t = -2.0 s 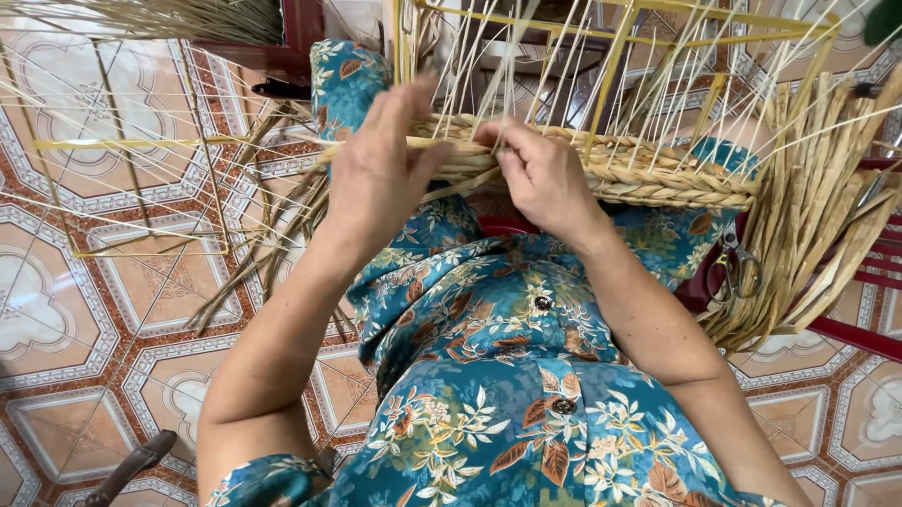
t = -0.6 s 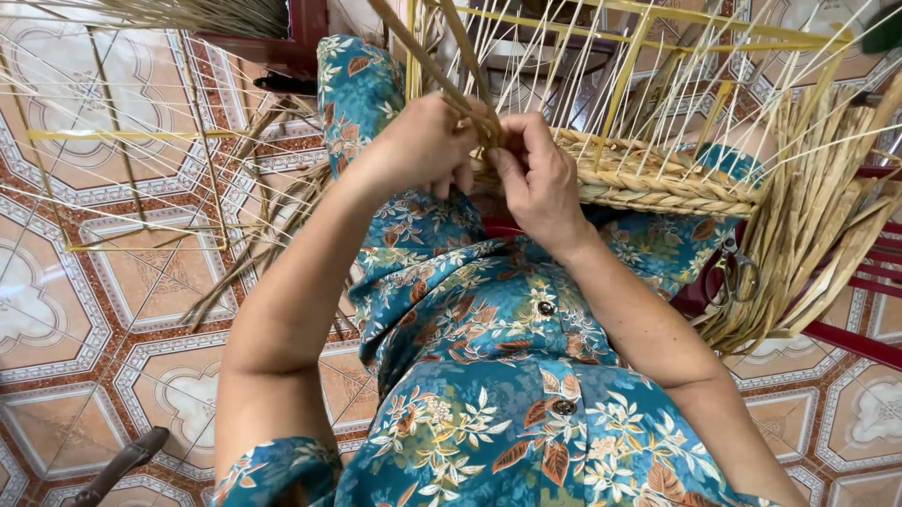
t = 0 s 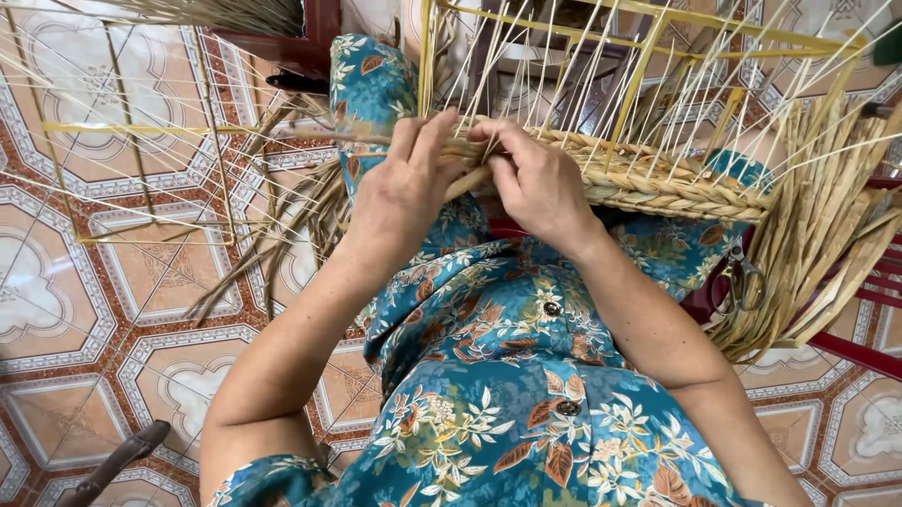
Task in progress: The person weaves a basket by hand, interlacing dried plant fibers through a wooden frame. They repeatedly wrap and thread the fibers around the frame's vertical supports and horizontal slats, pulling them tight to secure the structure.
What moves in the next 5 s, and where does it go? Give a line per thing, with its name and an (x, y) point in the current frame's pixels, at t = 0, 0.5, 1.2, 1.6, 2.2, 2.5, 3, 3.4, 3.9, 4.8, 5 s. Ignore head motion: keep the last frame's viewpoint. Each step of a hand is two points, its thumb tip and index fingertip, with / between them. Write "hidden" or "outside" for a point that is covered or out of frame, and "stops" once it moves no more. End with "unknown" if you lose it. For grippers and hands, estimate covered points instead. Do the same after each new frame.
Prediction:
left hand: (457, 165)/(452, 126) (451, 202)/(469, 144) (456, 152)/(445, 147) (455, 131)/(457, 130) (408, 92)/(441, 105) (420, 153)/(397, 110) (434, 179)/(421, 156) (412, 154)/(394, 131) (454, 111)/(453, 126) (428, 203)/(415, 127) (395, 178)/(418, 146)
right hand: (490, 153)/(481, 137) (493, 142)/(495, 125) (471, 145)/(474, 136) (476, 149)/(481, 138) (477, 130)/(478, 128) (471, 154)/(464, 144) (479, 145)/(479, 146) (451, 154)/(452, 148) (471, 139)/(471, 131) (453, 131)/(450, 122) (478, 114)/(471, 119)

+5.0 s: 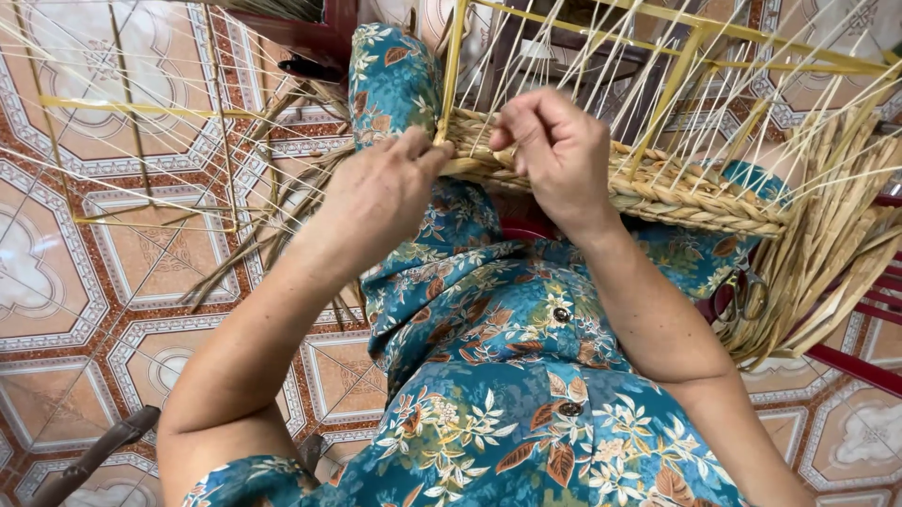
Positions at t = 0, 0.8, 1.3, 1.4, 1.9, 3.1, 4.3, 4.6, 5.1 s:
partly woven basket with yellow frame: (631, 146) (627, 144) (624, 145) (625, 140) (620, 138) (611, 138) (617, 136) stops
left hand: (415, 174)/(440, 143) (443, 187)/(427, 178) (430, 108)/(450, 97) (431, 100)/(450, 97) (373, 91)/(386, 101) (305, 199)/(320, 189) (399, 141)/(403, 148) (415, 124)/(408, 105) (424, 119)/(426, 111)
right hand: (504, 115)/(496, 120) (464, 138)/(473, 102) (446, 140)/(449, 136) (444, 137)/(444, 133) (526, 120)/(513, 108) (454, 101)/(439, 94) (372, 138)/(379, 124) (407, 200)/(396, 186) (464, 126)/(476, 76)

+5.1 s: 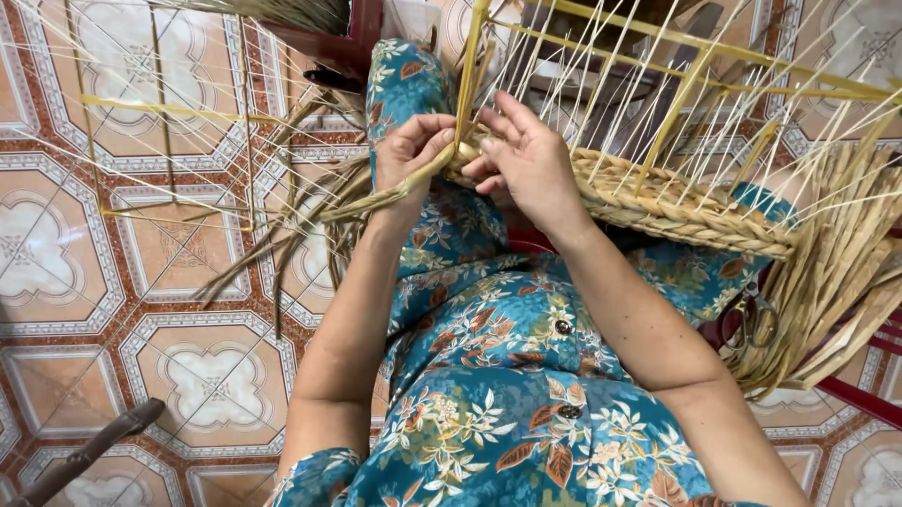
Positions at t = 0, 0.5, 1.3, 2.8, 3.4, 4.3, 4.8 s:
long dried fiber strand: hidden hidden hidden outside (900, 327) (834, 325) (764, 248)
left hand: (451, 133)/(453, 125) (444, 145)/(466, 148) (445, 157)/(439, 142) (480, 235)/(488, 205) (569, 259)/(579, 235) (722, 367)/(771, 270) (512, 156)/(523, 143)
right hand: (489, 141)/(502, 93) (472, 151)/(470, 131) (489, 186)/(498, 176) outside outside outside outside

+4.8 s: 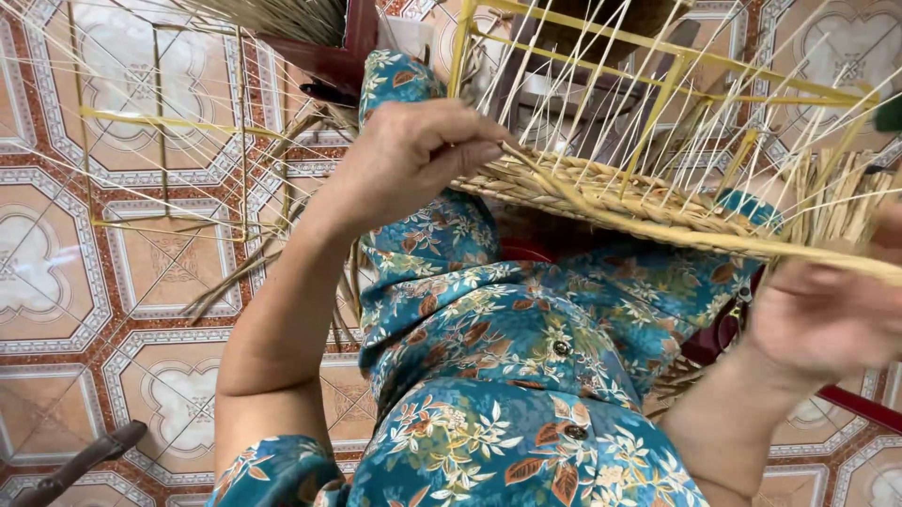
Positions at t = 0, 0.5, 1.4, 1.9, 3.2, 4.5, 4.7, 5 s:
long dried fiber strand: (740, 244) (700, 92) (565, 167) (578, 197) (549, 229) (556, 244) (518, 262) (508, 261)
left hand: (496, 156)/(507, 143) (377, 52)/(370, 38) (451, 81)/(452, 83) (352, 154)/(370, 157) (501, 209)/(501, 193) (452, 143)/(460, 134) (471, 131)/(473, 129) (469, 141)/(477, 139)
right hand: (894, 313)/outside (750, 162)/(741, 130) (512, 150)/(499, 131) (528, 172)/(518, 164) (495, 199)/(488, 173) (512, 222)/(507, 208) (511, 245)/(491, 227) (518, 134)/(510, 107)

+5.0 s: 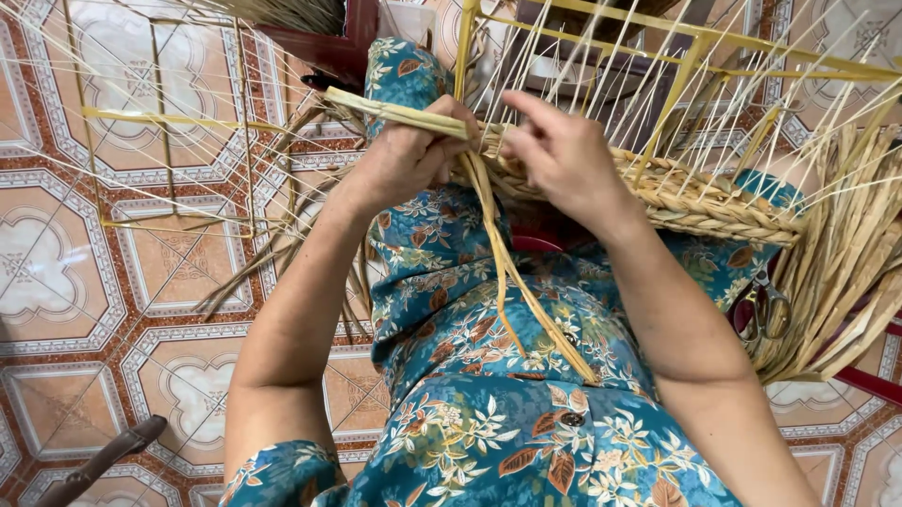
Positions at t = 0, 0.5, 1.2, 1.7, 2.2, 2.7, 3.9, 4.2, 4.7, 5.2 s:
long dried fiber strand: (505, 261) (510, 252) (511, 250) (528, 274) (569, 122) (607, 97) (568, 145) (574, 152) (595, 101) (657, 166)
left hand: (461, 140)/(469, 138) (476, 129)/(479, 114) (470, 128)/(489, 126) (484, 122)/(482, 114) (498, 151)/(488, 144) (492, 151)/(498, 150) (491, 140)/(480, 131) (489, 141)/(477, 136) (486, 151)/(487, 137) (497, 154)/(496, 150)
right hand: (511, 131)/(502, 103) (525, 129)/(485, 106) (670, 194)/(682, 211) (478, 206)/(494, 133) (583, 141)/(587, 126) (519, 129)/(533, 127) (615, 266)/(602, 235) (716, 294)/(708, 294) (529, 128)/(522, 93) (535, 178)/(530, 167)

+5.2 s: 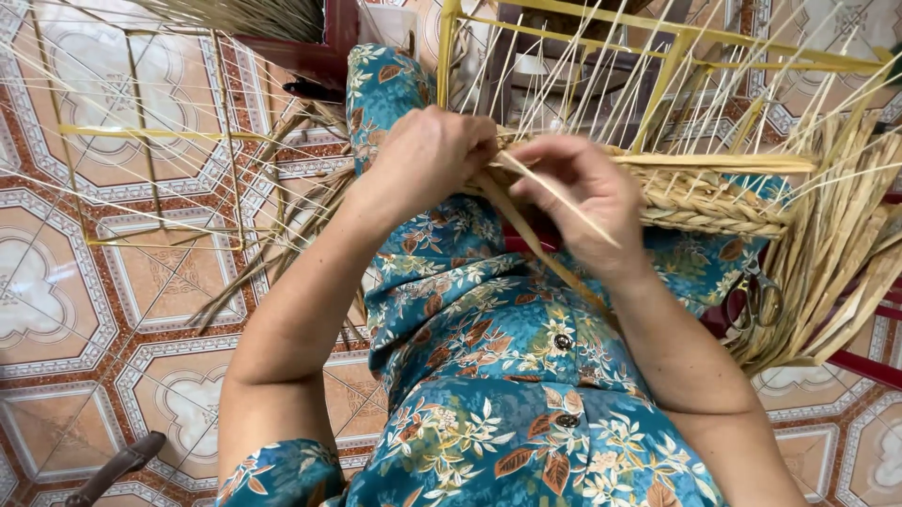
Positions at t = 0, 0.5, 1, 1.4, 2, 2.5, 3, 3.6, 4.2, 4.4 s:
left hand: (486, 154)/(486, 150) (506, 148)/(514, 134) (493, 147)/(486, 112) (490, 131)/(486, 122) (489, 152)/(490, 145) (494, 134)/(491, 135) (507, 146)/(505, 141) (516, 135)/(520, 143) (514, 134)/(517, 133) (531, 180)/(537, 165)
right hand: (525, 178)/(520, 167) (520, 176)/(535, 160) (506, 230)/(527, 195) (501, 242)/(510, 210) (533, 144)/(526, 126) (591, 129)/(585, 130) (620, 155)/(603, 160) (579, 204)/(584, 191) (544, 222)/(549, 215) (590, 175)/(581, 169)

